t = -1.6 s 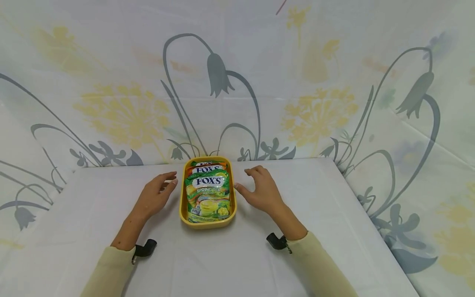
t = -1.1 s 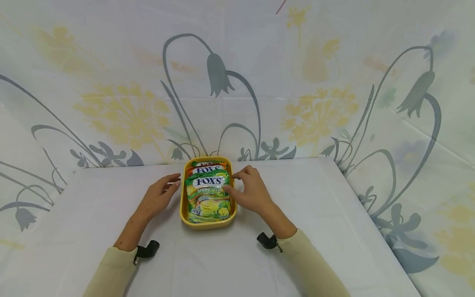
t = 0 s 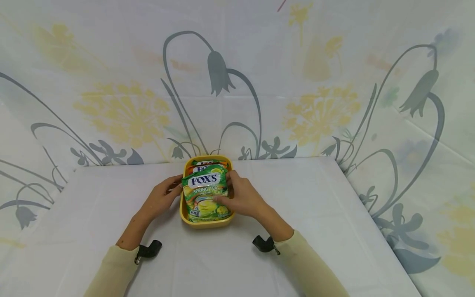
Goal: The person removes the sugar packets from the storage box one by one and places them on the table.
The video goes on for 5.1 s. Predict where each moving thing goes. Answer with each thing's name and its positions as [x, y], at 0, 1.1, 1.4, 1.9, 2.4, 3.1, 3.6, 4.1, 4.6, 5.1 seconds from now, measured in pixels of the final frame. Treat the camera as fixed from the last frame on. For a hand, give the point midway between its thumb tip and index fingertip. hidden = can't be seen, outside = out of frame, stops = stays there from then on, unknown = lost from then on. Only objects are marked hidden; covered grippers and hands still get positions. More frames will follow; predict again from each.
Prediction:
green Fox's Spring Tea candy packet: [206, 194] [206, 192] [206, 192] [209, 185] [214, 178] [224, 171] [234, 164] [243, 160] [250, 158] [255, 157]
right hand: [221, 190] [221, 188] [222, 186] [225, 183] [231, 177] [240, 169] [249, 163] [259, 158] [266, 156] [271, 155]

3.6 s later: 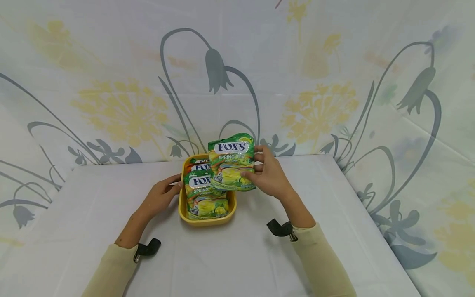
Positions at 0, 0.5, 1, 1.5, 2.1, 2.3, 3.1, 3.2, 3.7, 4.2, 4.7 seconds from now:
green Fox's Spring Tea candy packet: [232, 163] [241, 158] [249, 156] [254, 156] [255, 159] [255, 160] [255, 166] [255, 166] [254, 170] [252, 172] [252, 173]
right hand: [248, 161] [258, 156] [265, 154] [270, 153] [270, 155] [270, 156] [269, 160] [269, 161] [268, 164] stops

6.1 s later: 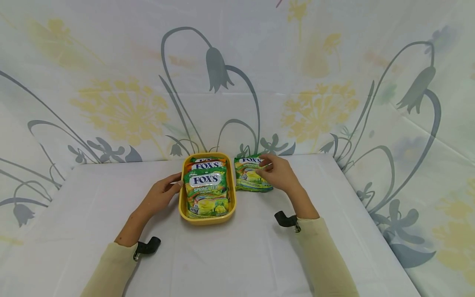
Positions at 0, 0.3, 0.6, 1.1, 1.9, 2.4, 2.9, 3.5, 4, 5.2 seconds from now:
right hand: [260, 164] [252, 164] [246, 166] [233, 170] [226, 173] [225, 174] [221, 182] [217, 182] [218, 184] [218, 180]

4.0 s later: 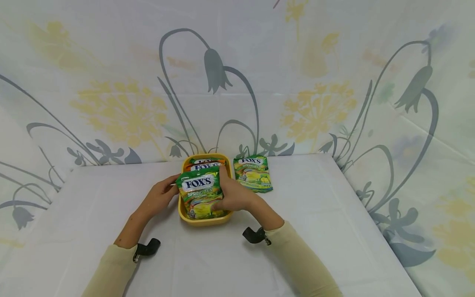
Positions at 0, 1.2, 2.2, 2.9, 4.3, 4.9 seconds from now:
green Fox's Spring Tea candy packet: [202, 193] [204, 186] [214, 176] [227, 170] [253, 160] [265, 159]
right hand: [218, 184] [218, 180] [227, 173] [239, 165] [266, 156] [278, 155]

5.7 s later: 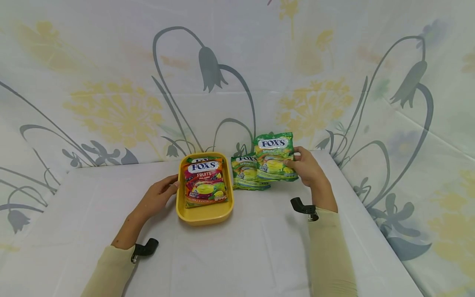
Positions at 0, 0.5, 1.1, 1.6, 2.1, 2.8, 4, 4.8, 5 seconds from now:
green Fox's Spring Tea candy packet: [275, 158] [280, 160] [284, 161] [285, 163] [286, 167] stops
right hand: [287, 155] [292, 156] [297, 157] [299, 161] [300, 163] [301, 165] [303, 159] [284, 150] [278, 150]

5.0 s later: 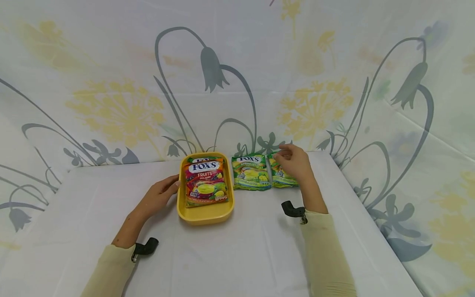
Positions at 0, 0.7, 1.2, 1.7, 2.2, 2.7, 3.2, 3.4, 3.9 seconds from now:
right hand: [278, 150] [256, 153] [242, 158] [231, 164] [224, 168] [221, 169] [216, 170] [215, 171] [213, 180]

